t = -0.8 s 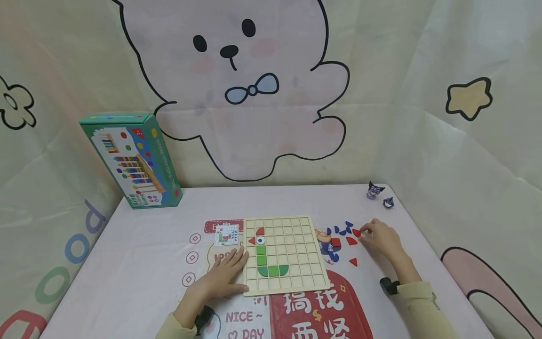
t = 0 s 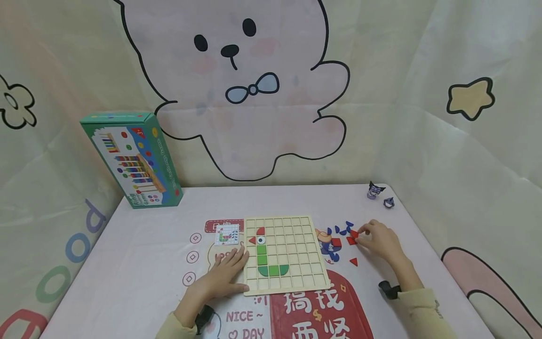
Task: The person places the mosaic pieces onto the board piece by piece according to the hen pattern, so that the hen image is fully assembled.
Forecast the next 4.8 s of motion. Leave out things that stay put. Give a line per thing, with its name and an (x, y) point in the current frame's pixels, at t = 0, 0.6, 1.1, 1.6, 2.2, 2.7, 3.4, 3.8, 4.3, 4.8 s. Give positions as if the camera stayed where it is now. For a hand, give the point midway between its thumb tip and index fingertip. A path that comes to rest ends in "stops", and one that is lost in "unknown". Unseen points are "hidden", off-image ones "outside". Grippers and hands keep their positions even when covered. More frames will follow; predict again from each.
red quarter-circle mosaic piece: (354, 234) (334, 238) (312, 246) (295, 253) (280, 259) (274, 259) stops
right hand: (363, 238) (341, 242) (320, 250) (302, 256) (286, 260) (280, 260) (280, 260) (287, 256) (304, 251) (327, 244)

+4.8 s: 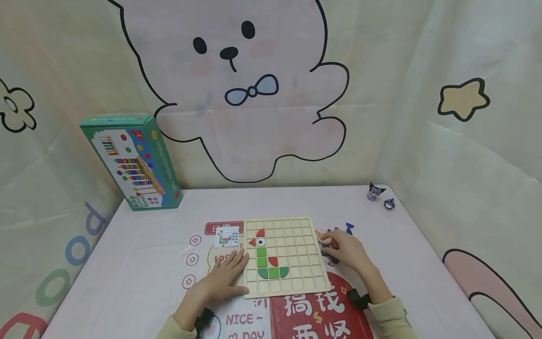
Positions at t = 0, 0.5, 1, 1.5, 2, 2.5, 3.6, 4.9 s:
red square mosaic piece: (337, 244) (337, 244) (336, 243) (337, 242) (329, 244) (311, 247) (286, 258) (283, 260)
right hand: (328, 246) (343, 244) (345, 246) (345, 246) (336, 248) (319, 252) (292, 261) (300, 258)

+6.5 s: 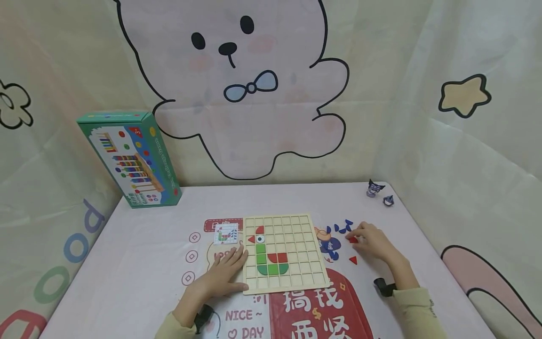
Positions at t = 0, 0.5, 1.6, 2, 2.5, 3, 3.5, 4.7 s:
red quarter-circle mosaic piece: (353, 239) (357, 239) (350, 242) (340, 243) (322, 245) (305, 251) (296, 256) (292, 257)
right hand: (355, 243) (362, 242) (355, 245) (343, 246) (324, 248) (307, 254) (298, 258) (293, 259)

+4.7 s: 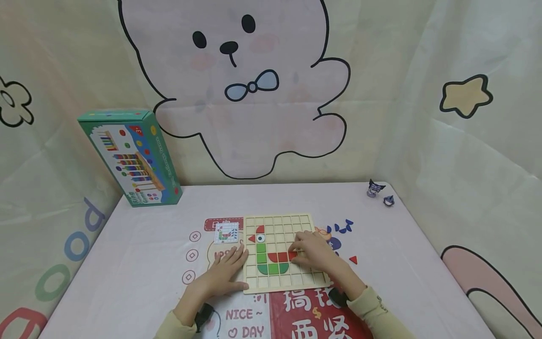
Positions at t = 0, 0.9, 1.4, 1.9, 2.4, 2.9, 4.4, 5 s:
red triangle mosaic piece: (354, 259) (354, 259) (354, 259) (354, 259) (354, 259) (349, 258) (293, 265) (276, 273)
right hand: (294, 259) (319, 255) (340, 258) (353, 261) (360, 262) (355, 261) (295, 267) (279, 276)

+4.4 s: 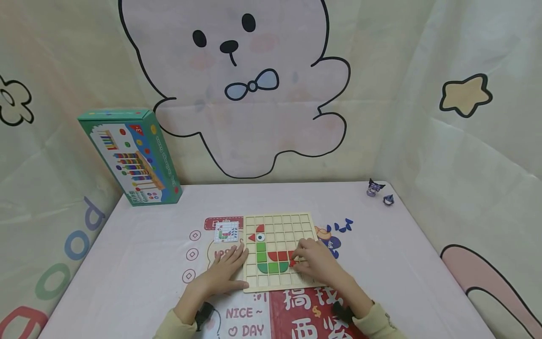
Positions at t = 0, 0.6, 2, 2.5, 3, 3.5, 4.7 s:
red triangle mosaic piece: (293, 264) (276, 272) (275, 282) stops
right hand: (295, 265) (279, 275) (279, 283) (284, 278) (301, 263) (325, 247) (332, 243)

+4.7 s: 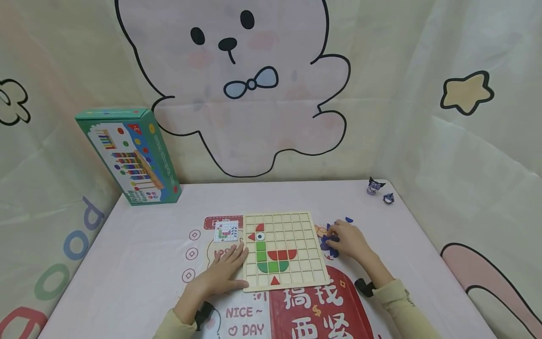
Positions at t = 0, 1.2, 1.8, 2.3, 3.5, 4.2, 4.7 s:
small blue mosaic piece: (324, 239) (310, 237) (296, 242) (291, 244) stops
right hand: (332, 242) (315, 240) (301, 244) (296, 245) (306, 245) (326, 238) (334, 230)

